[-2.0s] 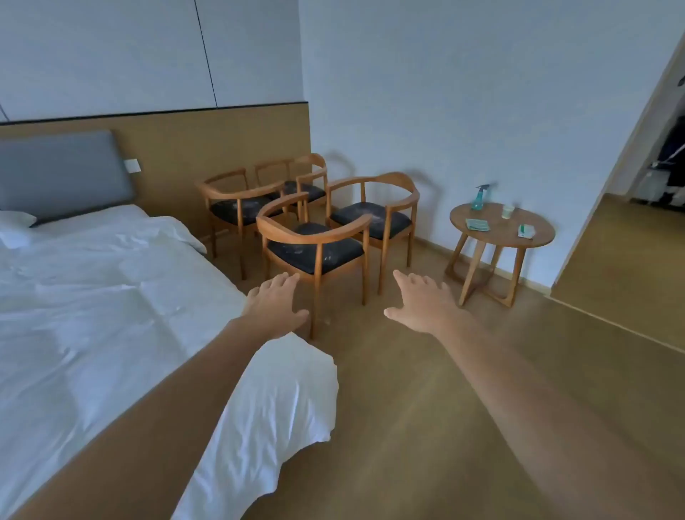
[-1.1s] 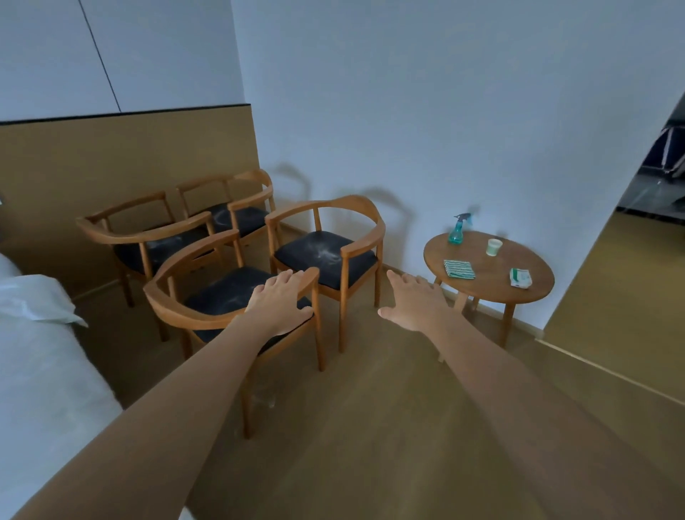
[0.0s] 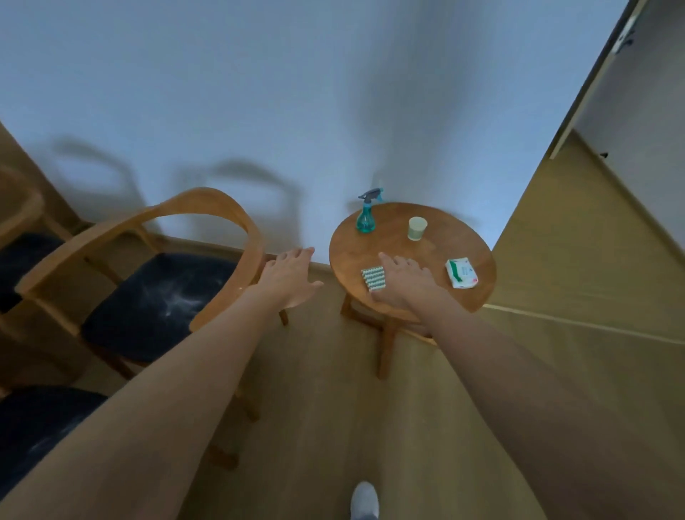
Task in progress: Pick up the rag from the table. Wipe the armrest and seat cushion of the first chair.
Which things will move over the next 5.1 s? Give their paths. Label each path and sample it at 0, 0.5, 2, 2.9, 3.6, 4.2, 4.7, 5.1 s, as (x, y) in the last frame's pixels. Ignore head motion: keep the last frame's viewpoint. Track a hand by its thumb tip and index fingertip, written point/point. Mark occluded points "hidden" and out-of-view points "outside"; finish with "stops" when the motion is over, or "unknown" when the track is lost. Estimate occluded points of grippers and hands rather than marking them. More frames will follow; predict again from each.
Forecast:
green and white striped rag: (377, 279) (377, 279) (389, 276) (355, 229) (255, 295) (103, 468) (5, 496) (67, 442)
left hand: (323, 278)/(313, 240) (343, 243)/(337, 220) (353, 265)/(348, 255) (327, 230)/(317, 220) (214, 327)/(176, 320) outside outside outside
right hand: (371, 287)/(381, 248) (380, 253)/(392, 230) (376, 271)/(380, 269) (350, 226)/(350, 223) (236, 294)/(228, 293) (51, 487)/(45, 466) outside (41, 440)/(54, 420)

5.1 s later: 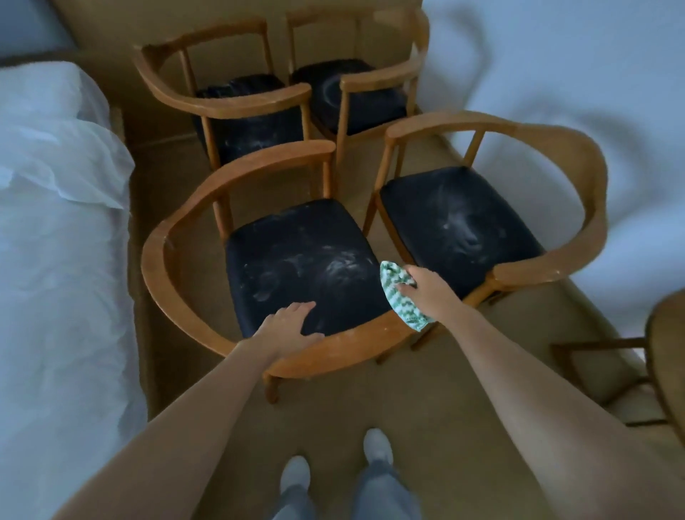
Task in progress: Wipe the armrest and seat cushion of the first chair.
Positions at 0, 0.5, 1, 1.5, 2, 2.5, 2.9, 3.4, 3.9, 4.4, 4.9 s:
green and white striped rag: (404, 297) (410, 317) (416, 303) (374, 339) (410, 308) (370, 338) (407, 312) (291, 364) (231, 340) (297, 355) (211, 333)
left hand: (323, 330)/(313, 296) (346, 370)/(341, 319) (327, 374)/(324, 322) (314, 372)/(312, 325) (312, 370)/(312, 325) (296, 370)/(295, 330) (290, 369)/(288, 332) (258, 371)/(265, 335) (190, 328)/(211, 307) (182, 320)/(206, 298) (176, 304)/(211, 285)
right hand: (396, 282)/(400, 270) (390, 332)/(394, 313) (389, 312)/(407, 288) (341, 353)/(360, 330) (383, 316)/(401, 294) (349, 347)/(367, 322) (381, 322)/(411, 297) (262, 377)/(278, 363) (205, 338)/(227, 323) (269, 349)/(316, 338) (186, 316)/(234, 318)

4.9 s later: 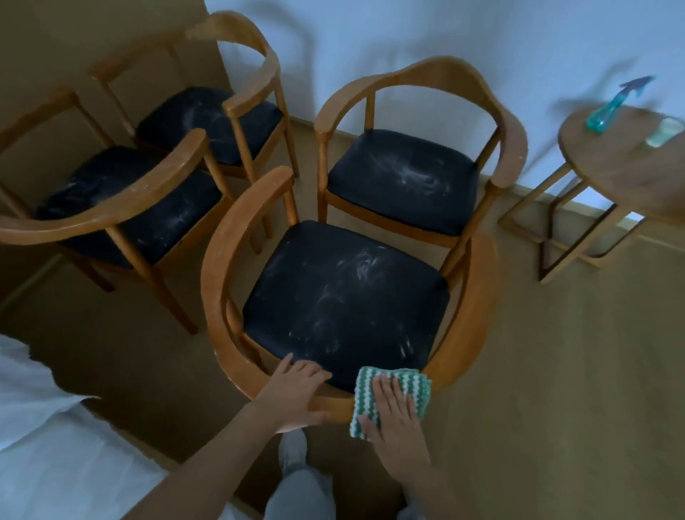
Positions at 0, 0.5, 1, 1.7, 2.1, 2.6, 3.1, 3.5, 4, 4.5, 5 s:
green and white striped rag: (390, 399) (422, 385) (384, 402) (313, 403) (352, 408) (244, 384) (269, 397) (229, 350) (220, 325) (225, 242) (209, 246)
left hand: (333, 407)/(336, 364) (308, 396)/(323, 365) (307, 402)/(325, 373) (261, 380)/(290, 368) (265, 374)/(294, 366) (233, 331)/(263, 333) (213, 301)/(244, 299) (219, 286)/(247, 283) (205, 252)/(230, 239) (208, 224)/(230, 205) (210, 207)/(229, 190)
right hand: (361, 406)/(383, 372) (391, 389)/(424, 360) (360, 411)/(394, 379) (306, 392)/(334, 382) (350, 394)/(392, 407) (239, 365)/(277, 392) (267, 378)/(309, 407) (212, 329)/(238, 343) (211, 299)/(232, 320) (219, 220)/(256, 226) (193, 232)/(241, 235)

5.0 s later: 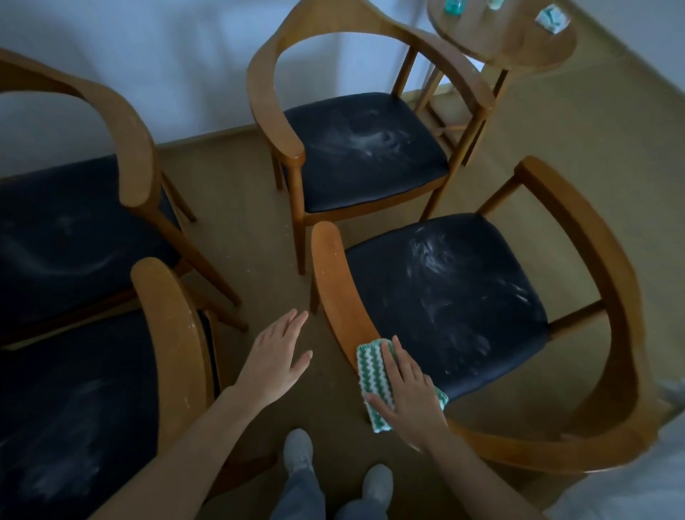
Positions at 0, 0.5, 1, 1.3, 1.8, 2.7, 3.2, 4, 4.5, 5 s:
green and white striped rag: (394, 385) (330, 267) (352, 329) (342, 307) (324, 247) (334, 253) (334, 255) (348, 317) (353, 326) (362, 343)
left hand: (313, 344)/(306, 303) (298, 316)/(290, 276) (300, 301)/(291, 264) (295, 306)/(285, 270) (290, 289)/(281, 255) (324, 244)/(306, 231) (319, 243)/(311, 232) (332, 309)/(319, 294) (336, 326)/(332, 317) (340, 340)/(336, 328)
right hand: (366, 391)/(392, 339) (306, 264)/(329, 229) (324, 327)/(342, 299) (318, 303)/(337, 268) (299, 248)/(317, 215) (350, 298)/(353, 278) (362, 295)/(360, 280) (382, 333)/(373, 317) (392, 344)/(379, 331) (395, 350)/(381, 337)

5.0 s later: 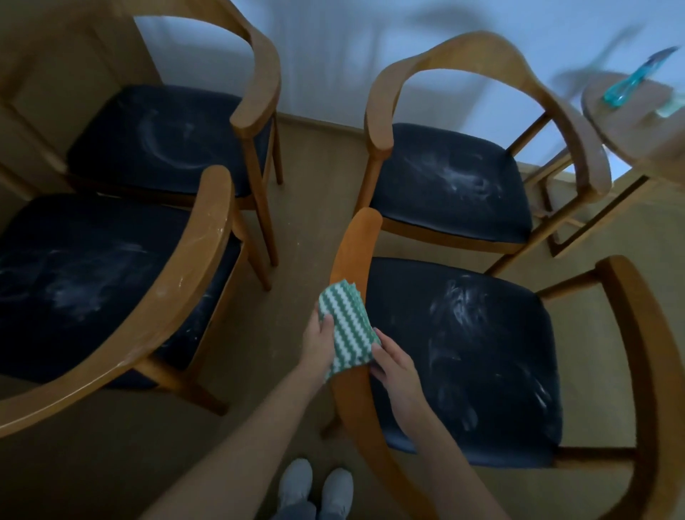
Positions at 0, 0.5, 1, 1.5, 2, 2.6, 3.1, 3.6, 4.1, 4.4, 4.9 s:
green and white striped rag: (347, 327) (355, 390) (346, 363) (397, 469) (394, 473) outside outside outside outside (619, 489) (658, 408)
left hand: (328, 311)/(332, 302) (337, 384)/(334, 367) (327, 360)/(327, 351) (379, 477)/(380, 466) (384, 484)/(383, 470) outside outside outside outside (635, 493)/(610, 517) (674, 394)/(669, 394)
right hand: (370, 345)/(365, 329) (368, 349)/(368, 330) (382, 393)/(367, 366) (383, 426)/(362, 402) (411, 470)/(387, 467) outside outside/(512, 497) outside/(605, 494) (679, 469)/(629, 446) outside/(642, 408) outside

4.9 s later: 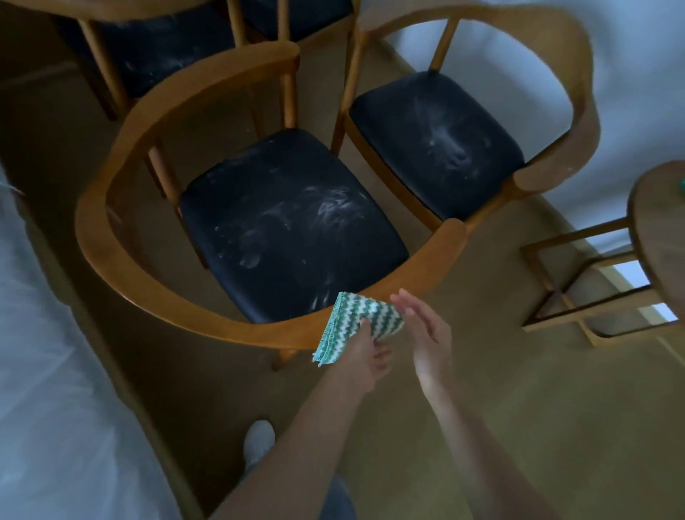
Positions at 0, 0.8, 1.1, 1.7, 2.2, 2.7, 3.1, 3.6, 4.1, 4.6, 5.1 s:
green and white striped rag: (354, 325) (394, 294) (377, 313) (336, 339) (425, 281) (449, 234) (429, 246) (411, 261) (331, 309) (335, 313) (288, 329)
left hand: (370, 317)/(383, 337) (307, 297)/(312, 281) (317, 302)/(320, 281) (330, 298)/(337, 290) (330, 300)/(335, 290) (331, 296)/(337, 287) (316, 277)/(327, 272) (295, 268)/(306, 267) (272, 272)/(280, 269) (253, 273)/(265, 268) (237, 252)/(255, 252)
right hand: (404, 309)/(397, 292) (390, 286)/(432, 288) (376, 297)/(416, 307) (329, 321)/(361, 326) (417, 276)/(436, 269) (441, 223)/(447, 223) (397, 233)/(412, 243) (390, 251)/(405, 250) (299, 287)/(321, 300) (307, 290)/(319, 300) (265, 299)/(285, 310)

